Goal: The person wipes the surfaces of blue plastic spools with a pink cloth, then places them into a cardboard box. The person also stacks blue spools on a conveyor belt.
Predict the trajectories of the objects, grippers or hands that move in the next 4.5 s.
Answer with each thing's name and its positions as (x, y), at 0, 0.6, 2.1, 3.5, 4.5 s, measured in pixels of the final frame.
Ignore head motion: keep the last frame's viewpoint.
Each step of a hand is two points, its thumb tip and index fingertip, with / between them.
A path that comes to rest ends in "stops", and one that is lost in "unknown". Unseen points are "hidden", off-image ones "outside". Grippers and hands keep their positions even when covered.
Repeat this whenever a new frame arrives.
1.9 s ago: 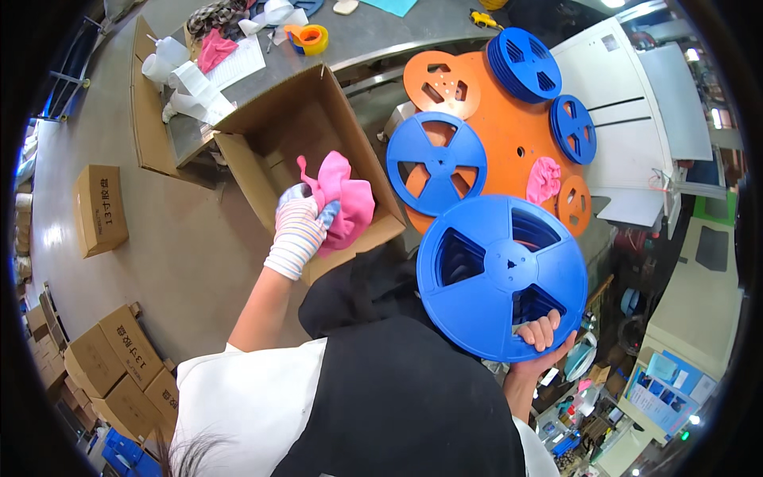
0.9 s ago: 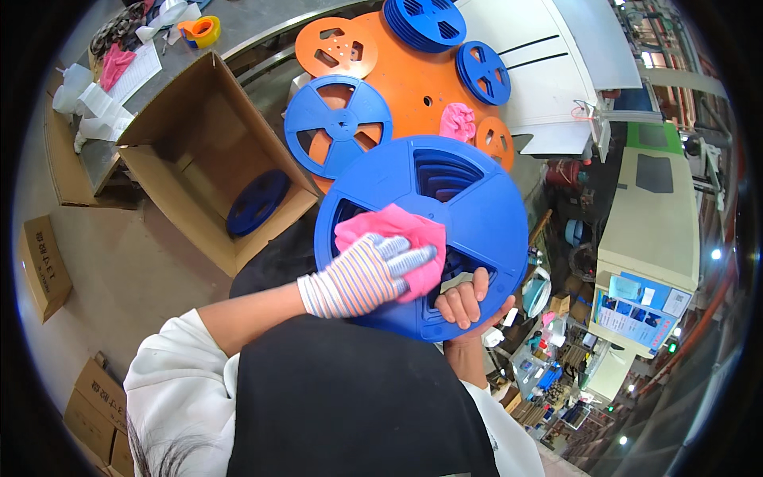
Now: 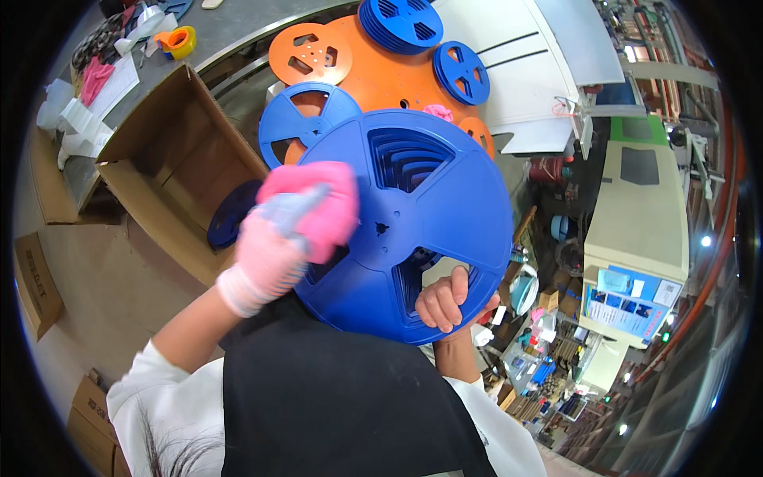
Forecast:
pink cloth: (316, 203) (366, 116) (209, 273) (263, 243) (254, 206)
stack of blue spools: (393, 227) (374, 224) (387, 228) (389, 260) (375, 262)
blue spool: (381, 228) (356, 224) (237, 155) (239, 224) (227, 174)
blue spool: hidden hidden (386, 215) (393, 258) (373, 257)
left hand: (306, 237)/(317, 218) (341, 142)/(362, 133) (183, 253)/(200, 234) (240, 240)/(243, 244) (248, 193)/(238, 193)
right hand: (503, 299)/(463, 301) (496, 284)/(449, 292) (474, 235)/(451, 226) (459, 255)/(438, 256) (443, 267)/(424, 264)

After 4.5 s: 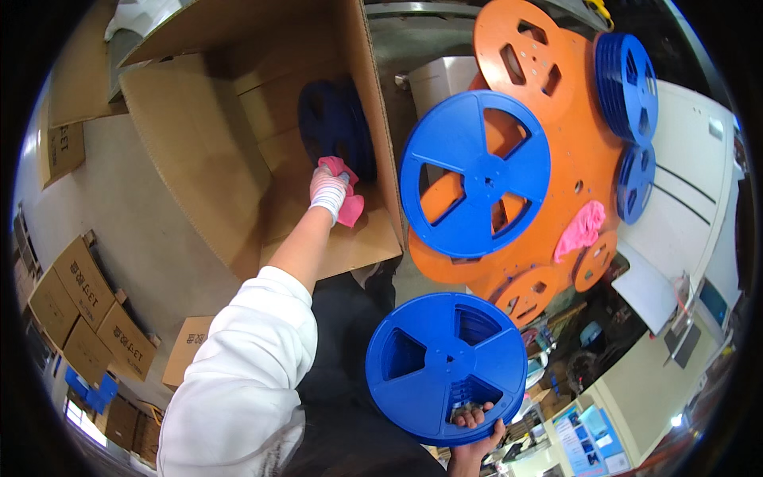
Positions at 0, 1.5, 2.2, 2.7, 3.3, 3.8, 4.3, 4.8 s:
pink cloth: (343, 193) (436, 391) (294, 395) (258, 376) (286, 227) (421, 367) (417, 391) (537, 462)
stack of blue spools: (447, 365) (533, 418) (525, 408) (520, 389) (533, 393) (541, 397) (525, 402) (532, 430)
blue spool: (449, 359) (530, 364) (420, 259) (340, 213) (327, 138) stops
blue spool: hidden hidden (530, 408) (522, 383) (535, 393) (550, 404) (540, 400) (527, 449)
left hand: (343, 174)/(330, 163) (403, 412)/(423, 412) (273, 389)/(291, 336) (226, 354)/(239, 315) (285, 202)/(278, 188) (393, 380)/(423, 364) (379, 419)/(409, 419) outside/(533, 476)
right hand: (503, 419)/(490, 405) (568, 464)/(552, 465) (559, 438)/(557, 414) (556, 424)/(548, 410) (559, 444)/(553, 435) (572, 454)/(567, 448) (579, 448)/(573, 441) outside

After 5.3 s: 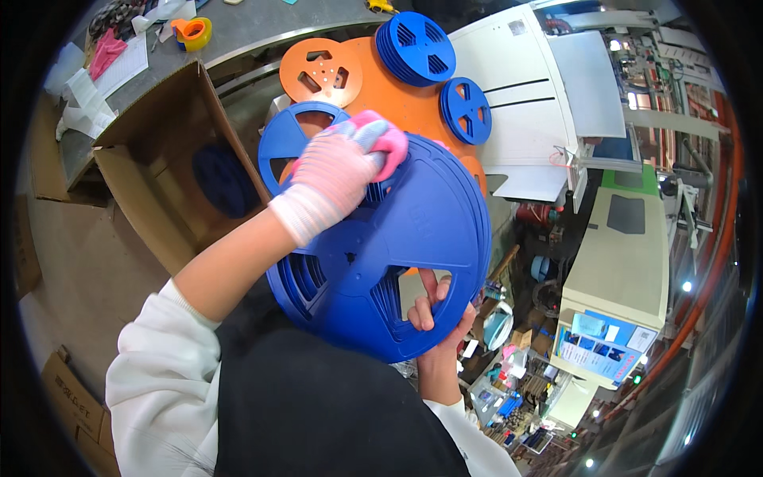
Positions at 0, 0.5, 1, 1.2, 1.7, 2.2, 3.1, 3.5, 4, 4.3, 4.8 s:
pink cloth: (381, 141) (283, 247) (192, 292) (189, 297) (200, 270) (213, 212) (258, 241) (263, 238) (356, 153) (296, 151) (257, 239)
stack of blue spools: (372, 250) (372, 234) (395, 244) (386, 247) (382, 247) (400, 237) (372, 232) (361, 235) (335, 238) (348, 244) (373, 225)
blue spool: (352, 256) (364, 218) (257, 184) (242, 189) (179, 203) (215, 181) stops
blue spool: hidden hidden (382, 235) (376, 238) (371, 238) (399, 233) (363, 234) (344, 239) (323, 240) (333, 251) (371, 218)
left hand: (363, 162)/(391, 139) (275, 292)/(299, 260) (170, 261)/(192, 243) (165, 271)/(185, 253) (186, 231)/(182, 231) (214, 216)/(208, 192) (260, 282)/(279, 256) (264, 266)/(269, 225) (370, 226)/(385, 193) (284, 183)/(293, 169) (260, 279)/(269, 245)
right hand: (475, 300)/(442, 293) (483, 249)/(455, 240) (468, 250)/(443, 246) (464, 252)/(441, 249) (459, 259)/(433, 257) (490, 295)/(467, 290) (487, 293)/(453, 293) (483, 293)/(436, 292) (458, 294)/(412, 299) (475, 299)/(431, 302) (489, 274)/(463, 277)

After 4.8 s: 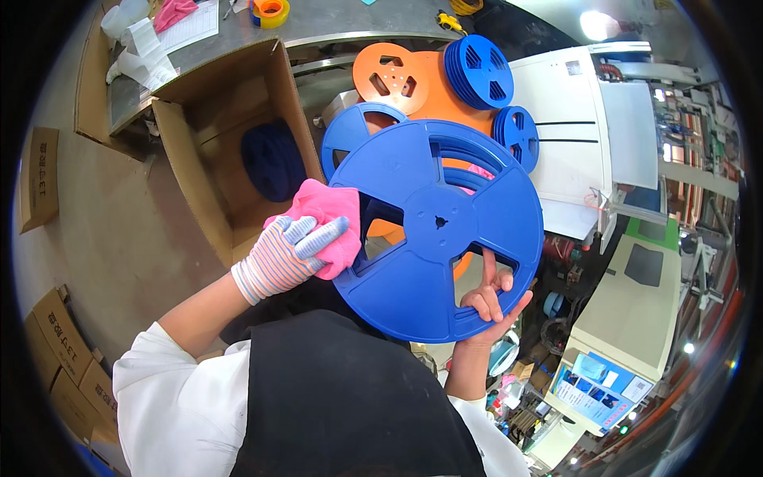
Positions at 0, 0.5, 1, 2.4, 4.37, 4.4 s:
pink cloth: (327, 221) (276, 262) (239, 274) (310, 177) (381, 220) (384, 226)
stack of blue spools: (438, 229) (456, 228) (432, 240) (428, 235) (421, 253) (422, 253)
blue spool: (440, 222) (357, 153) (300, 168) (277, 164) stops
blue spool: hidden (453, 215) (428, 228) (428, 236) (418, 250) (418, 249)
left hand: (320, 259)/(339, 228) (269, 227)/(281, 208) (221, 241)/(238, 227) (302, 193)/(301, 158) (383, 226)/(388, 199) (383, 232)/(389, 200)
right hand: (531, 289)/(510, 288) (524, 265)/(498, 254) (509, 266)/(485, 258) (519, 307)/(491, 310) (505, 319)/(477, 325) (505, 319)/(478, 324)

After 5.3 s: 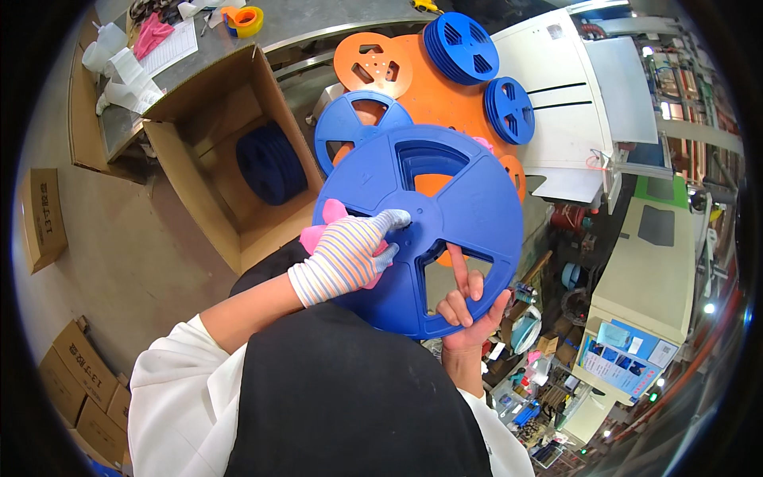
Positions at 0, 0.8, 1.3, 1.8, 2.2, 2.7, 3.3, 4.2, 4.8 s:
pink cloth: (334, 233) (352, 203) (390, 190) (413, 198) (456, 207) (292, 212) (257, 237) (355, 195) (351, 196)
stack of blue spools: (415, 227) (415, 225) (413, 229) (420, 233) (416, 222) (435, 213) (429, 201) (416, 229) (420, 228)
blue spool: (410, 222) (410, 223) (406, 224) (412, 229) (402, 222) (438, 202) (433, 203) (418, 229) (421, 229)
left hand: (394, 250)/(405, 220) (320, 160)/(330, 153) (392, 201)/(416, 173) (431, 223)/(456, 200) (473, 262)/(510, 249) (279, 230)/(297, 188) (309, 261)/(337, 249) (370, 211)/(386, 194) (368, 219)/(385, 187)
right hand: (511, 288)/(479, 298) (512, 288)/(483, 298) (513, 287)/(476, 297) (510, 288)/(476, 300) (512, 290)/(475, 299) (531, 272)/(507, 277) (539, 276)/(507, 282) (524, 287)/(491, 302) (523, 287)/(490, 301)

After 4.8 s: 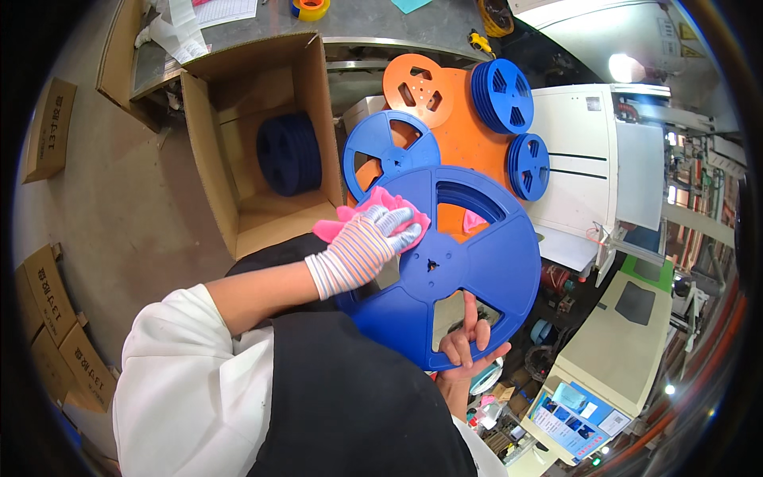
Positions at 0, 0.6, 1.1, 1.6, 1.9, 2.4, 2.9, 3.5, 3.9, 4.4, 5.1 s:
pink cloth: (379, 218) (318, 169) (279, 213) (299, 287) (276, 286) (271, 286) (237, 272) (262, 208) (273, 180) (410, 216) (280, 221)
stack of blue spools: (434, 266) (443, 274) (434, 239) (468, 244) (457, 268) (447, 266) (437, 252) (445, 238) (444, 230) (410, 238) (434, 226)
blue spool: (432, 265) (445, 286) (437, 233) (387, 187) (362, 172) (354, 172) (286, 155) stops
left hand: (388, 244)/(414, 220) (306, 185)/(319, 156) (319, 241)/(350, 233) (300, 270)/(313, 252) (278, 256)/(294, 244) (273, 255)/(290, 243) (234, 230)/(243, 219) (259, 220)/(258, 183) (267, 194)/(264, 154) (413, 254)/(452, 239) (318, 250)/(344, 235)
right hand: (513, 340)/(481, 346) (513, 356)/(483, 362) (515, 309)/(491, 313) (530, 282)/(504, 262) (513, 293)/(492, 279) (510, 292)/(490, 275) (510, 288)/(490, 270) (521, 309)/(502, 304) (525, 305)/(508, 297) (507, 301)/(474, 289) (530, 285)/(506, 256)

